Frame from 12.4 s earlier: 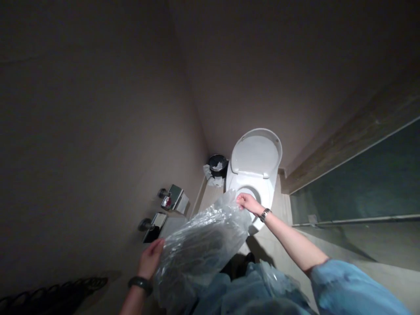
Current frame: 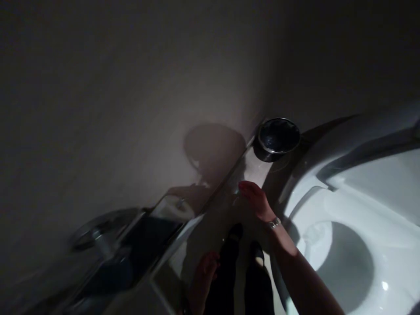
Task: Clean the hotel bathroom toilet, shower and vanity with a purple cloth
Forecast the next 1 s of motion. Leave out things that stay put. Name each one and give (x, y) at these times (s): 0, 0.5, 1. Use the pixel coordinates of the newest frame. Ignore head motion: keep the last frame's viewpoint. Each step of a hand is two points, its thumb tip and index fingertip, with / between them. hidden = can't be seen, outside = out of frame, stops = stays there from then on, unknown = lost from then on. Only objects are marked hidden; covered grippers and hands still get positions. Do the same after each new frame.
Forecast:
left hand: (218, 258)/(218, 256) outside outside/(174, 294)

